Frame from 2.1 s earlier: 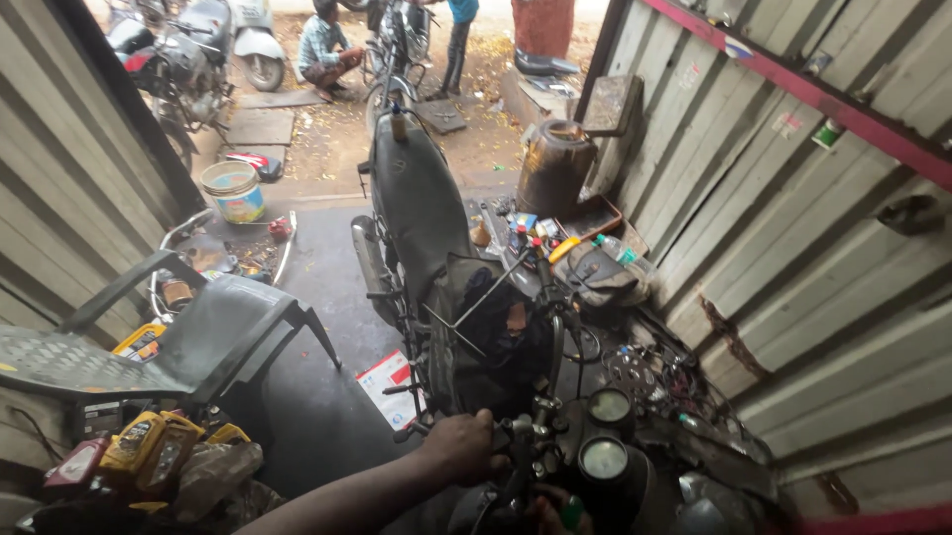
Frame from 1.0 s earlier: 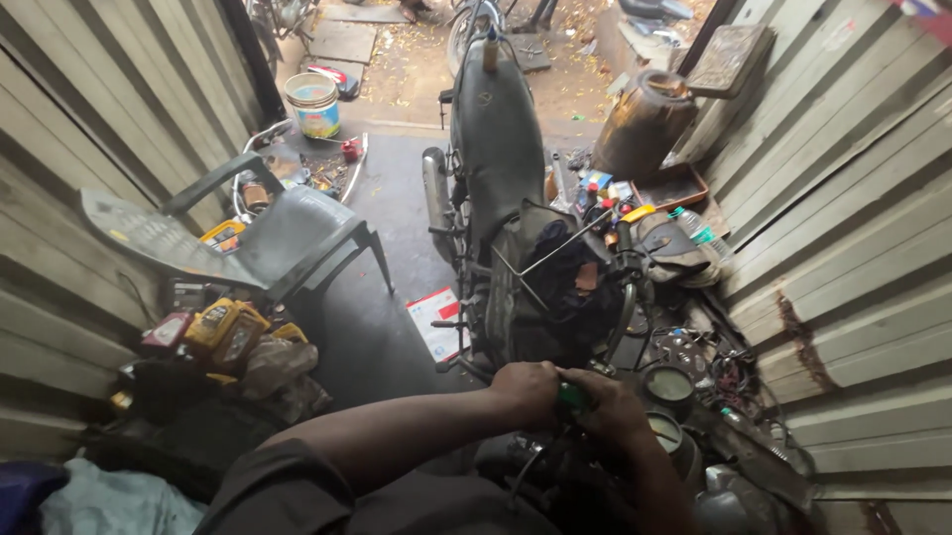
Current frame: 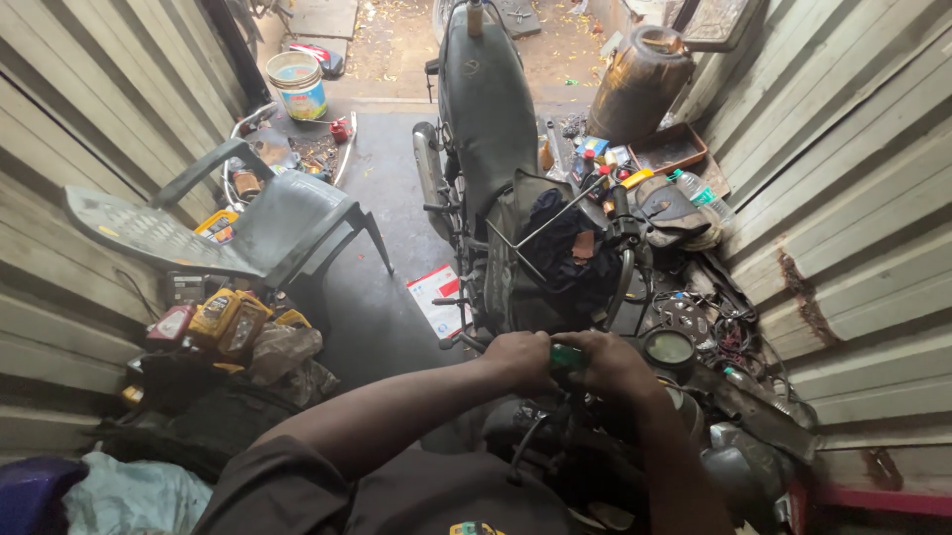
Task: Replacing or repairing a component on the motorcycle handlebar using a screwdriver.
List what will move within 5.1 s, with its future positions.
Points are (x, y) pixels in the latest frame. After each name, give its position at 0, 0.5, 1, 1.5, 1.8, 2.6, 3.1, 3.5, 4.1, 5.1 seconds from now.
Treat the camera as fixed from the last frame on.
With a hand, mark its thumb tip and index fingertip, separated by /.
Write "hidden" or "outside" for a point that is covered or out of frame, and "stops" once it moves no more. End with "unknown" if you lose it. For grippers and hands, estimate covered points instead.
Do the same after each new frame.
green-handled screwdriver with yellow shaft: (565, 358) (564, 360) (577, 353) (626, 449) (549, 425) hidden hidden hidden hidden hidden
black handlebar switch housing: hidden hidden hidden (572, 358) (579, 365) (584, 363) (591, 362) (586, 362) (577, 363) (571, 363)
left hand: (558, 391)/(537, 354) (553, 389)/(535, 348) (561, 375)/(550, 341) (577, 382)/(556, 344) (584, 387)/(572, 345) (594, 385)/(579, 335) (611, 384)/(579, 342) (598, 384)/(581, 338) (580, 388)/(578, 333) (569, 390)/(574, 328)
right hand: (564, 381)/(554, 338) (560, 381)/(549, 335) (580, 373)/(568, 331) (607, 427)/(599, 433) (529, 421)/(529, 408) (538, 395)/(544, 371) (542, 400)/(549, 372) (528, 401)/(532, 375) (507, 404)/(516, 387) (527, 392)/(540, 374)

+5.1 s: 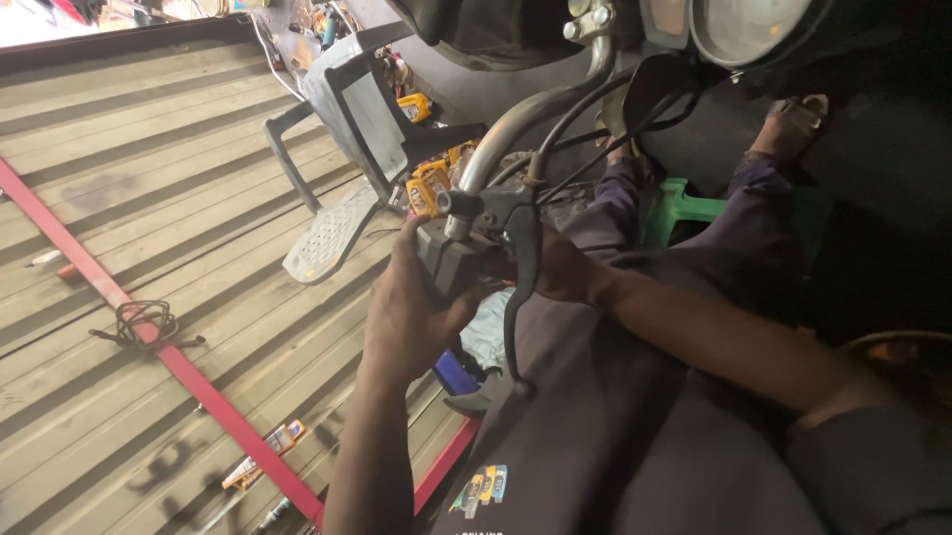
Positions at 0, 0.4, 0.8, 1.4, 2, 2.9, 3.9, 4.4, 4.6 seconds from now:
green-handled screwdriver with yellow shaft: hidden hidden hidden hidden hidden hidden (574, 238) (590, 214) (611, 197)
black handlebar switch housing: (451, 259) (448, 259) (451, 260) (453, 262) (458, 263) (495, 233) (501, 234) (497, 226) (499, 210)
left hand: (479, 291)/(414, 210) (476, 285)/(419, 209) (481, 284)/(419, 211) (485, 287)/(423, 213) (488, 285)/(425, 222) (498, 286)/(423, 228) (501, 302)/(440, 261) (498, 294)/(440, 258) (494, 275)/(422, 224)
right hand: (491, 271)/(486, 233) (484, 269)/(482, 222) (482, 268)/(477, 226) (491, 257)/(485, 233) (494, 263)/(490, 240) (503, 309)/(488, 293) (586, 237)/(576, 211) (601, 130)/(597, 117) (610, 103)/(609, 99)

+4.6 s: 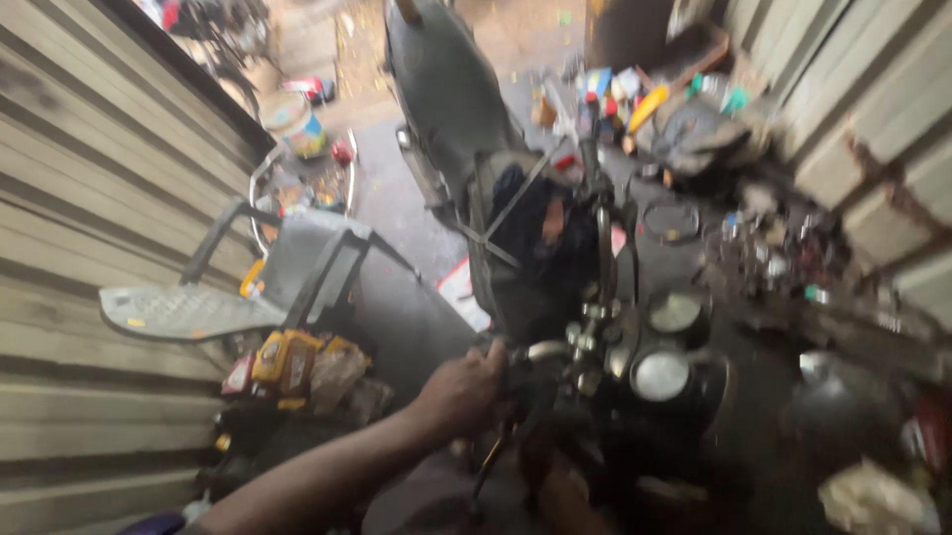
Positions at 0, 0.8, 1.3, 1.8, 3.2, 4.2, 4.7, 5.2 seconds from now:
green-handled screwdriver with yellow shaft: (495, 446) (527, 428) (524, 405) (531, 404) (550, 397) (552, 403) (547, 405) (560, 467)
black handlebar switch housing: (510, 377) (497, 379) (476, 375) (474, 376) (484, 390) (488, 385) (485, 382) (485, 367)
left hand: (516, 400)/(494, 345) (487, 394)/(484, 332) (496, 326)/(500, 317) (496, 351)/(487, 354) (510, 360)/(506, 366) (508, 351)/(512, 352) (503, 351)/(510, 347) (484, 357)/(490, 301)
right hand: (536, 390)/(534, 388) (533, 399)/(527, 392) (518, 371)/(514, 382) (515, 369)/(518, 391) (537, 370)/(529, 388) (540, 369)/(535, 395) (535, 368)/(532, 396) (546, 435)/(540, 444)

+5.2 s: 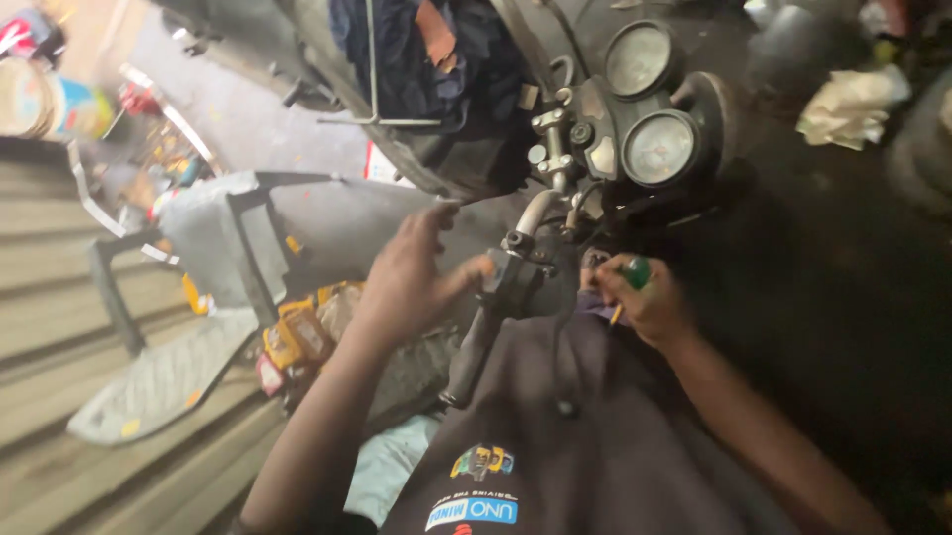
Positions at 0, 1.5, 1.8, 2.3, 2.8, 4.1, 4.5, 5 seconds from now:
green-handled screwdriver with yellow shaft: (629, 288) (526, 309) (532, 305) hidden hidden (529, 309) stops
left hand: (502, 273)/(454, 204) (547, 288)/(489, 271) (547, 283)/(487, 261) (542, 282)/(477, 241) (555, 277)/(486, 239) (550, 283)/(492, 261) stops
right hand: (597, 272)/(594, 281) (523, 295)/(512, 280) (526, 285)/(512, 268) (504, 290)/(500, 276) (500, 299)/(491, 280) (516, 291)/(507, 275) (511, 285)/(501, 277) (515, 305)/(505, 290)

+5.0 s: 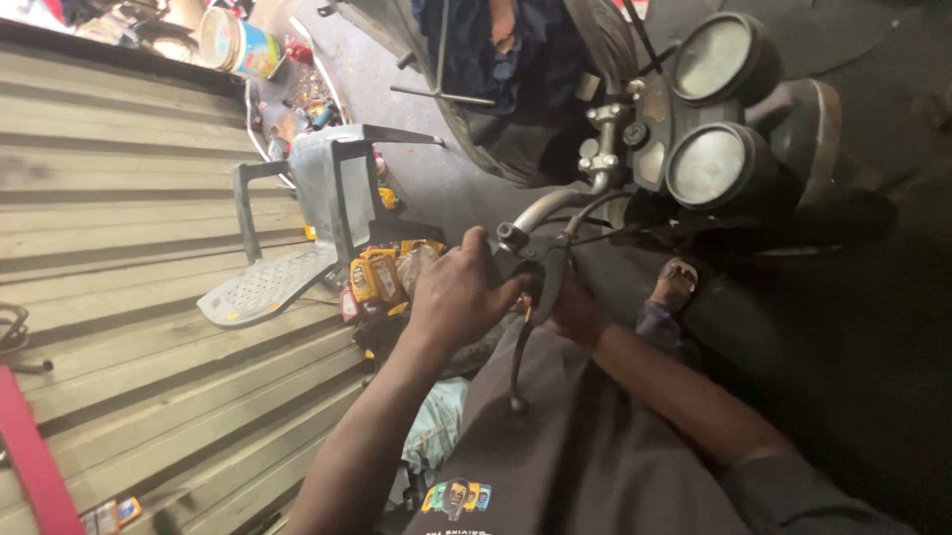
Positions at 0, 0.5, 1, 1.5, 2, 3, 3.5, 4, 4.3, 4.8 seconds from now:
green-handled screwdriver with yellow shaft: (530, 309) (533, 305) (536, 300) (533, 303) (532, 300) (525, 300) (534, 305) (546, 316) (552, 304) (620, 289)
left hand: (525, 280)/(480, 247) (535, 273)/(489, 244) (539, 278)/(489, 250) (537, 277)/(488, 249) (536, 270)/(490, 246) (540, 277)/(489, 251) (533, 278)/(487, 252) (510, 260)/(501, 249) (491, 251)/(505, 249) (485, 257)/(497, 256)
right hand: (523, 296)/(515, 280) (519, 282)/(518, 257) (529, 287)/(526, 270) (541, 263)/(532, 253) (533, 262)/(524, 255) (519, 284)/(515, 271) (530, 266)/(522, 255) (537, 277)/(534, 254) (554, 258)/(539, 260) (582, 278)/(581, 281)

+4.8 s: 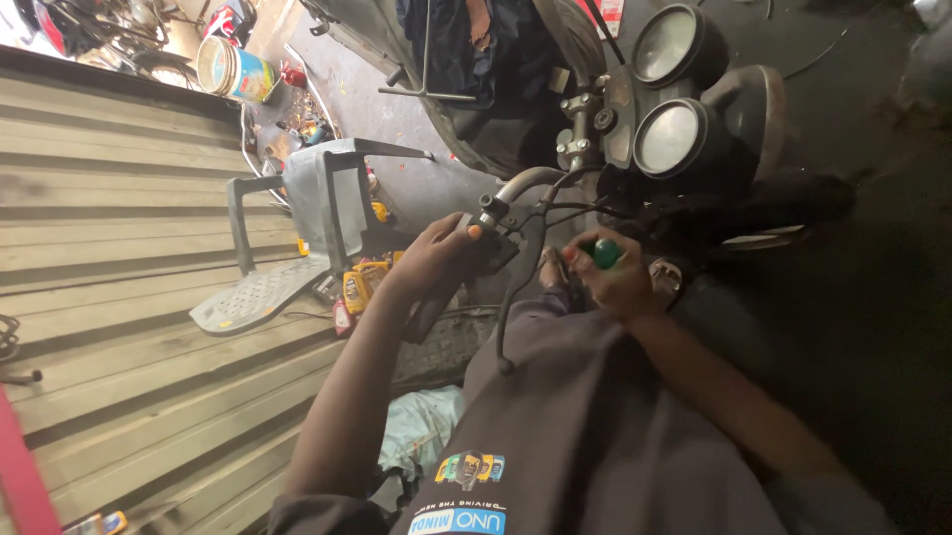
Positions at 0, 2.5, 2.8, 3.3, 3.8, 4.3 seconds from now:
green-handled screwdriver with yellow shaft: (604, 259) (660, 331) (676, 320) (607, 281) (575, 299) (650, 339)
green plastic stool: hidden (625, 307) (637, 302) (625, 311) (606, 374) (606, 374)
black handlebar switch housing: (488, 250) hidden (459, 231) (546, 168) (500, 230) (464, 243)
right hand: (567, 249)/(567, 253) (598, 343)/(616, 333) (608, 328)/(630, 319) (591, 288)/(598, 274) (568, 282)/(558, 268) (714, 376)/(703, 358)

